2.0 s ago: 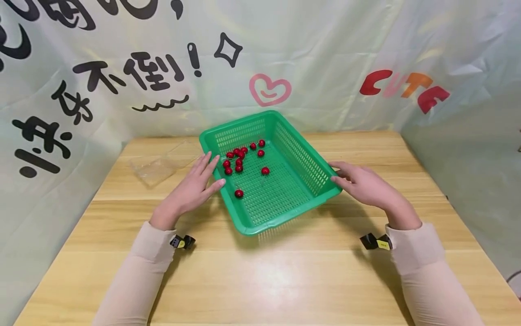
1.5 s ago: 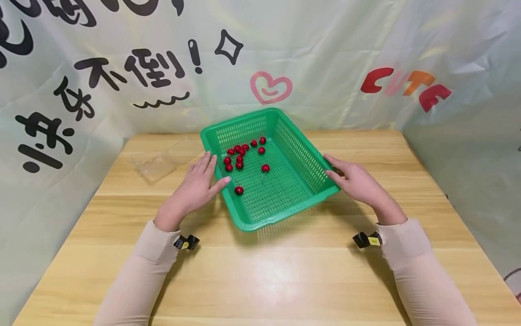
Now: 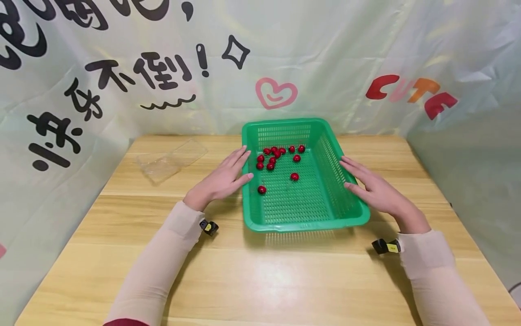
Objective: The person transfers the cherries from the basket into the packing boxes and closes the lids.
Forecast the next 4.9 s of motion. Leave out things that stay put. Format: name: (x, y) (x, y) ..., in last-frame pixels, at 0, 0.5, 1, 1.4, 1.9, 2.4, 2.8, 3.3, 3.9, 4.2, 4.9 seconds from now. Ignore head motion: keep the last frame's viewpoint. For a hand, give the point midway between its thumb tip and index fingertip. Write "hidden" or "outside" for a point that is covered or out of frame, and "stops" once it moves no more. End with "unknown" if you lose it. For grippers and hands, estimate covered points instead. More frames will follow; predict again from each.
green plastic basket: (300, 176) (310, 183) stops
clear plastic box with hinged lid: (171, 162) (171, 162) (171, 162) (171, 162) (172, 160) (167, 168) (174, 173) (184, 176) (202, 179) (212, 182) (224, 183)
left hand: (255, 162) (250, 166) (230, 169) (203, 162) (179, 167) (175, 179) (193, 183) (212, 187) (226, 194) (232, 199) (240, 207)
right hand: (347, 174) (360, 186) (354, 175) (358, 176) stops

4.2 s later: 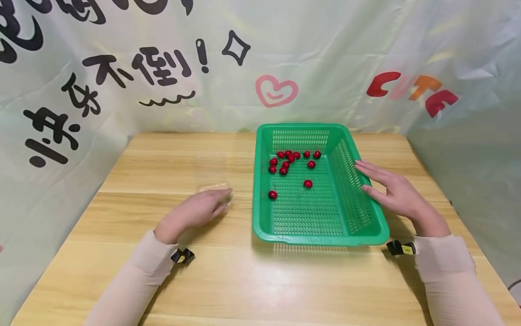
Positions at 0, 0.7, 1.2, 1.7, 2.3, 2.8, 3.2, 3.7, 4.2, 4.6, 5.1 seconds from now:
clear plastic box with hinged lid: (212, 181) (225, 183) stops
left hand: (233, 199) (242, 208) (234, 206) (239, 217) (245, 181) (282, 154) (310, 135) (335, 131) (337, 150) (335, 162) (337, 174)

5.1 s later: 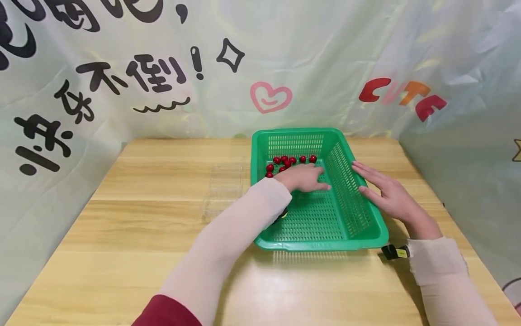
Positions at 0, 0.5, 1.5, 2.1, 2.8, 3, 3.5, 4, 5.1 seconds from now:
red cherry: (306, 189) (306, 189) hidden hidden (316, 164) (314, 164) (295, 159) (266, 159) (218, 175)
left hand: (335, 178) (329, 178) (316, 194) (323, 187) (321, 168) (319, 168) (303, 162) (275, 161) (227, 177)

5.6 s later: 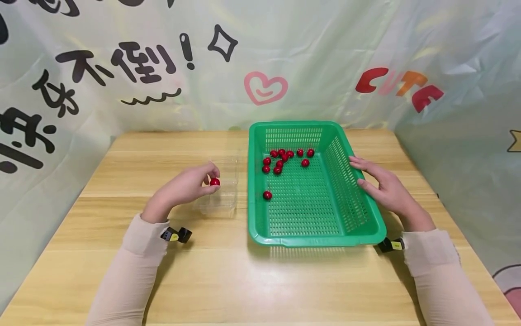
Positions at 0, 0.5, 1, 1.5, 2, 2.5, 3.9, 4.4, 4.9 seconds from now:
red cherry: (215, 182) (221, 193) (226, 203) (226, 204) (224, 194) stops
left hand: (222, 186) (227, 197) (233, 206) (232, 207) (233, 195) (248, 175) (304, 157) (304, 171) (291, 187)

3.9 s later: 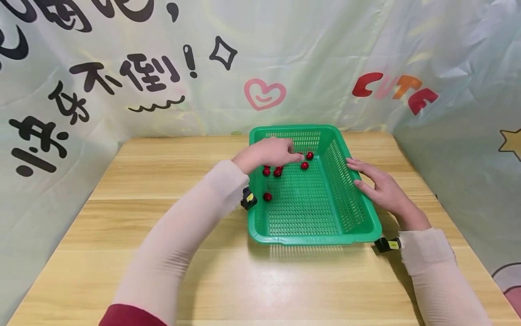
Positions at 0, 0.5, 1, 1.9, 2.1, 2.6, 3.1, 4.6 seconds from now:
red cherry: (268, 197) (268, 197) hidden hidden hidden hidden hidden (280, 147)
left hand: (301, 159) (302, 173) (289, 188) (279, 190) (282, 190) (291, 189) (305, 174) (286, 147)

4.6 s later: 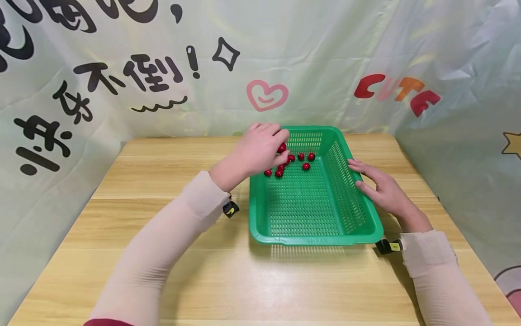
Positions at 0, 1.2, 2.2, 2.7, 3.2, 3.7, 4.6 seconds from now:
red cherry: (282, 148) (230, 164) (217, 191) (223, 201) (229, 207) (232, 206) (232, 204)
left hand: (288, 148) (233, 165) (222, 194) (230, 205) (234, 210) (236, 211) (234, 187)

